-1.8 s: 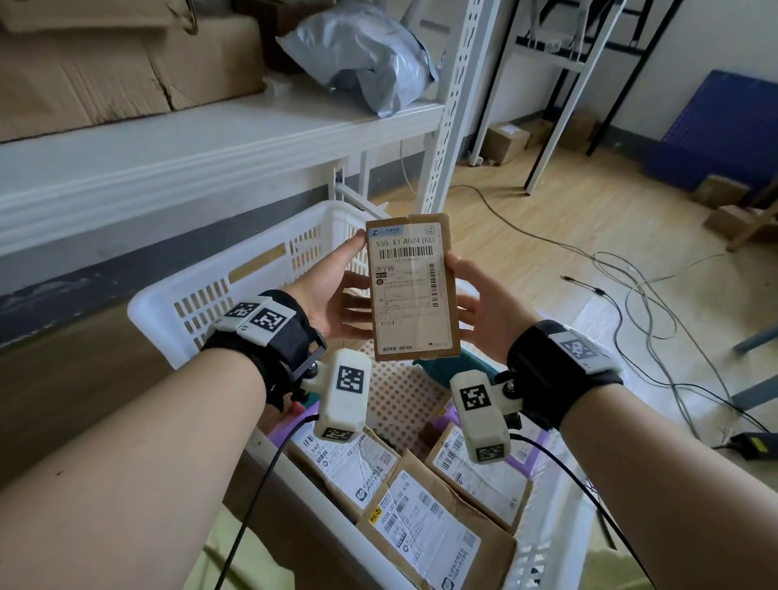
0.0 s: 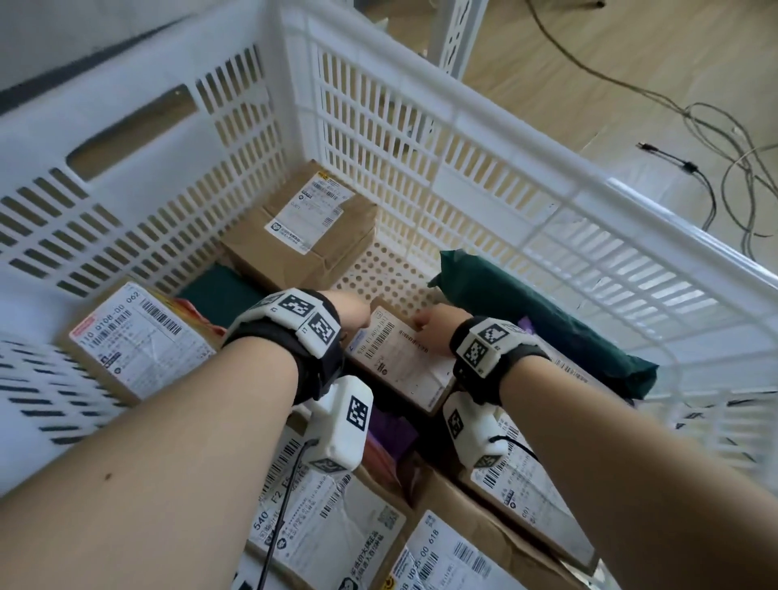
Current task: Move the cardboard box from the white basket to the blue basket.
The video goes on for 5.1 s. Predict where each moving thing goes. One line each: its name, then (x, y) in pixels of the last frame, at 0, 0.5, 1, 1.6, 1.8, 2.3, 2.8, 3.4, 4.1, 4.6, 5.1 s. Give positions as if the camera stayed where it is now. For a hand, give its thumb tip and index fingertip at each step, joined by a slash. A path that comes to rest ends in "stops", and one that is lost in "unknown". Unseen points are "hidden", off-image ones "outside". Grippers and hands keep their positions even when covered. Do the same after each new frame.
larger cardboard box with yellow-logo label: (301, 229) (309, 226) (311, 227) (279, 173) (290, 117) (526, 76) (508, 127) (465, 147) (311, 157) (312, 182) (333, 224)
right hand: (420, 331)/(422, 340) (381, 257)/(380, 263) (310, 264)/(315, 263) (323, 166)/(331, 194) (368, 116)/(374, 151) unknown

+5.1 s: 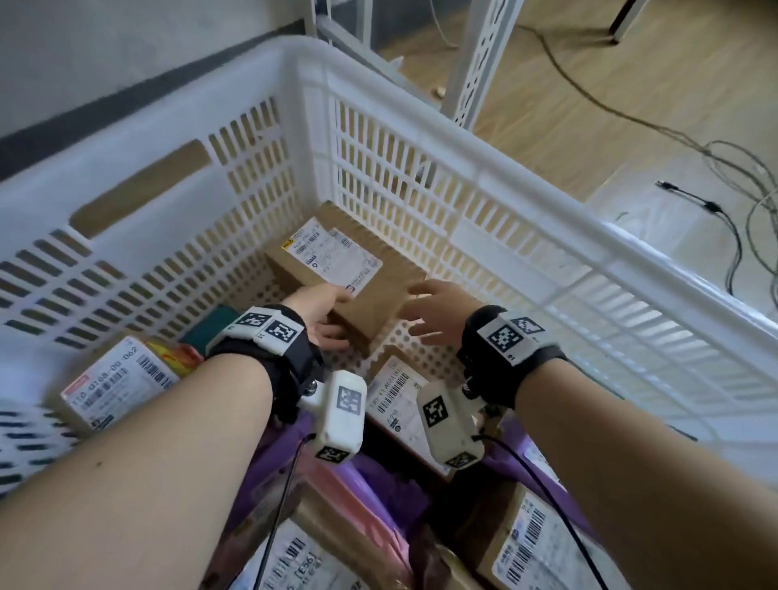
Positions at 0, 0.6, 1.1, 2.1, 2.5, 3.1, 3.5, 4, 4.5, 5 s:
small cardboard box with blue-logo label: (400, 405) (396, 407) (403, 337) (441, 353) stops
small cardboard box with red-logo label: (118, 386) (118, 386) (118, 386) (106, 392) (101, 394) (153, 332) (162, 314) hidden hidden hidden
left hand: (351, 302)/(338, 303) (346, 302)/(340, 303) (344, 299)/(338, 299) (186, 275)/(183, 286) (117, 312)/(105, 314) (101, 312)/(106, 329) (107, 306)/(105, 326) unknown
right hand: (396, 314)/(403, 291) (371, 402)/(390, 328) (410, 366)/(416, 282) (274, 332)/(274, 330) unknown

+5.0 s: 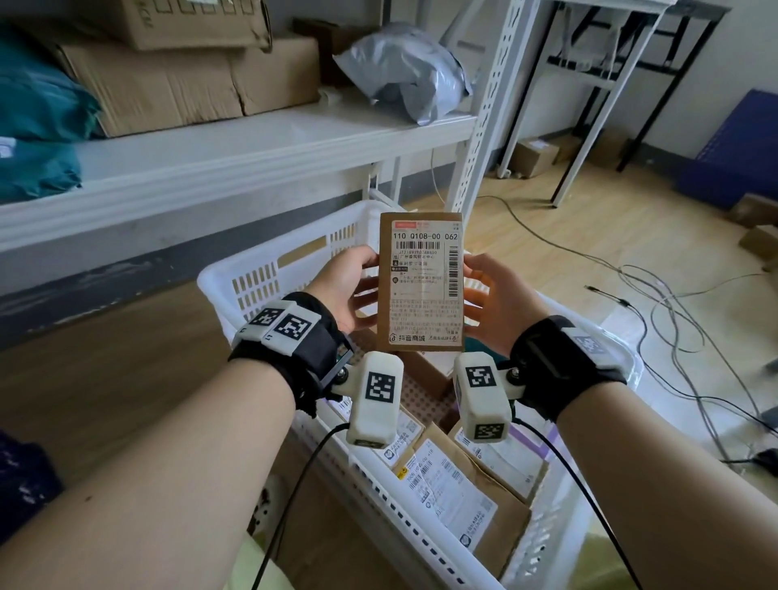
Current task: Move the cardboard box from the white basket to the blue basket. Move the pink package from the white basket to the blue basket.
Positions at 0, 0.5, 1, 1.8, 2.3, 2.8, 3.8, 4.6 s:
small cardboard box with red-logo label: (422, 281) (413, 279) outside outside outside outside outside hidden
left hand: (378, 261)/(387, 269) (369, 256)/(378, 266) outside outside outside outside outside (279, 212)/(271, 184)
right hand: (460, 265)/(454, 272) (450, 255)/(442, 268) outside/(50, 245) outside outside outside outside (376, 241)/(358, 222)

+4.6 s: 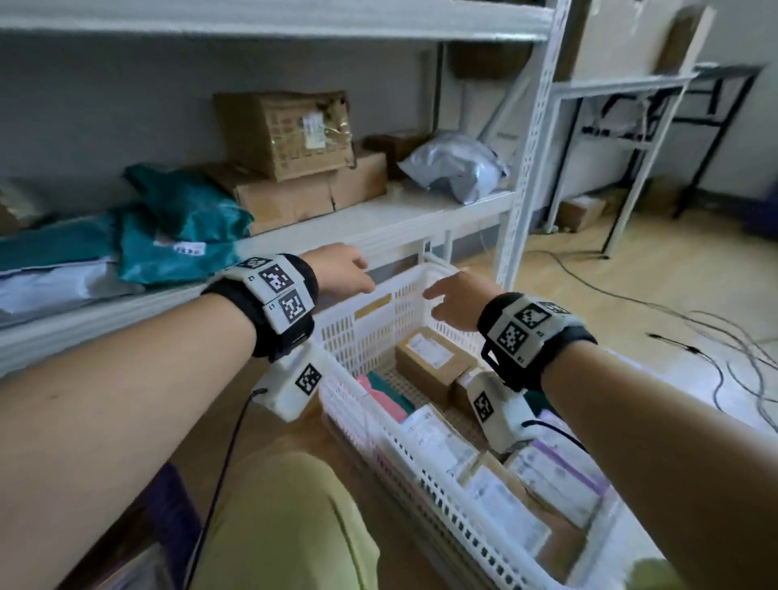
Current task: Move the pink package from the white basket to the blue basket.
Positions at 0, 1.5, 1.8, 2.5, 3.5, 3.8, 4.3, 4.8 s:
pink mailer package: (383, 399) (383, 399) (384, 399) (421, 322) (482, 325) (480, 328) (481, 329) (505, 302)
left hand: (374, 282)/(366, 264) (375, 369)/(373, 374) (371, 368)/(375, 371) (396, 311)/(377, 305) (456, 307)/(460, 310) (454, 308)/(456, 311) (454, 307)/(455, 309) (452, 293)/(435, 284)

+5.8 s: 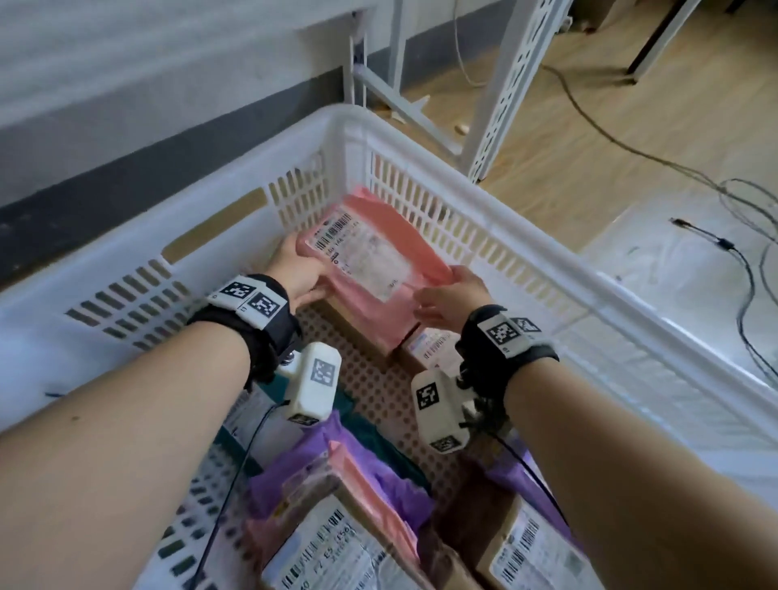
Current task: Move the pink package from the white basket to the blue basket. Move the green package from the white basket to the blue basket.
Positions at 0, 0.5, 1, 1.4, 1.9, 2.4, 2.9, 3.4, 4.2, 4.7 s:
pink mailer package: (371, 265) (364, 260) (353, 281) (353, 281) (353, 281) (353, 281) (353, 281) (353, 281) (353, 281) hidden
green mailer package: (322, 408) (322, 408) (284, 373) (283, 355) (299, 331) (455, 452) (541, 477) (526, 459) (434, 280) (382, 294)
left hand: (332, 272)/(322, 241) (302, 281)/(310, 280) (228, 343)/(239, 353) (217, 326)/(220, 332) (253, 272)/(253, 286) (337, 273)/(351, 267) (379, 286)/(407, 247) (378, 278)/(410, 240) (280, 216)/(297, 196) (297, 280)/(300, 279)
right hand: (416, 301)/(425, 282) (364, 288)/(349, 288) (288, 383)/(306, 373) (304, 334)/(308, 331) (379, 277)/(352, 280) (655, 321)/(596, 362) (651, 350)/(629, 374) (627, 341)/(609, 361) (556, 324)/(542, 347) (443, 306)/(443, 320)

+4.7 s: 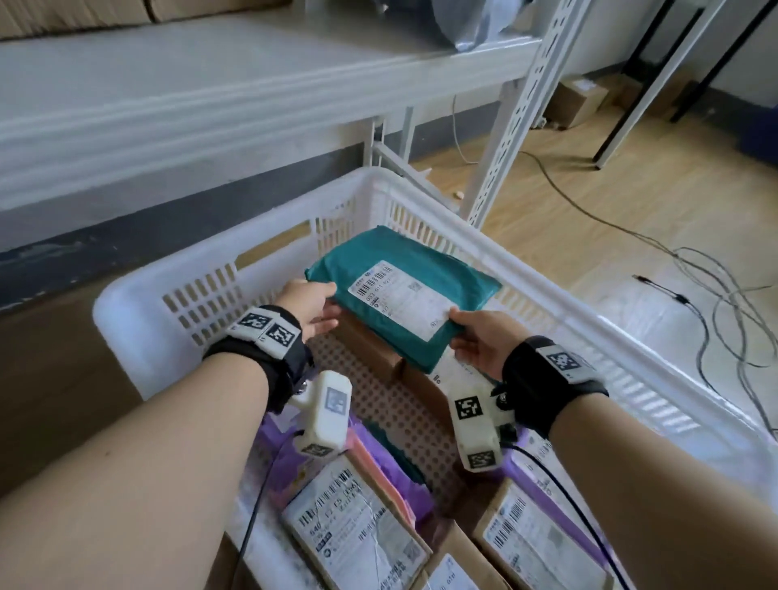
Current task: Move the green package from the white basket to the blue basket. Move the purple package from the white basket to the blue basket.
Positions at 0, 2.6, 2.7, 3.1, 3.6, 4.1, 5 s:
green mailer package: (404, 293) (367, 287) stops
purple mailer package: (282, 422) (293, 331) (296, 320) (349, 314) (528, 389) (523, 381) (421, 298)
right hand: (446, 311)/(447, 321) (312, 361)/(311, 362) (318, 340)/(311, 341) (401, 314)/(399, 313) (568, 343)/(539, 329) (551, 342)/(518, 321) (497, 308)/(496, 300)

